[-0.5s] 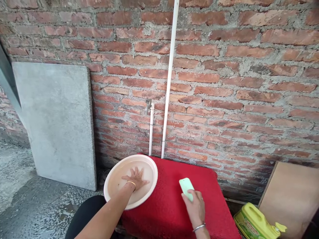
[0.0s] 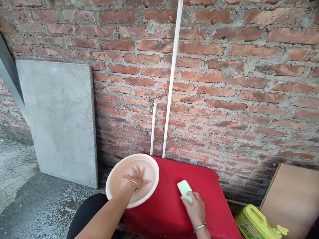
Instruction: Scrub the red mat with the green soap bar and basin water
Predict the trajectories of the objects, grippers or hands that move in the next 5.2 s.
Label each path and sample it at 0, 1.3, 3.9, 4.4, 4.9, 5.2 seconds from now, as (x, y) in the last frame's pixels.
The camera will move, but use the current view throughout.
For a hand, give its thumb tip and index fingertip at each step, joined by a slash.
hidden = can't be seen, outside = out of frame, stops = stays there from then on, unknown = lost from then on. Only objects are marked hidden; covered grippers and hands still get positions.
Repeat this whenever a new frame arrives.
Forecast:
light green soap bar: (185, 191) (170, 177) (186, 186) (186, 187) (166, 172) (181, 174)
right hand: (184, 198)/(185, 196) (169, 181)/(171, 180) (185, 202)/(179, 199) (184, 192)/(187, 189) (163, 178)/(165, 174) (179, 178)/(180, 175)

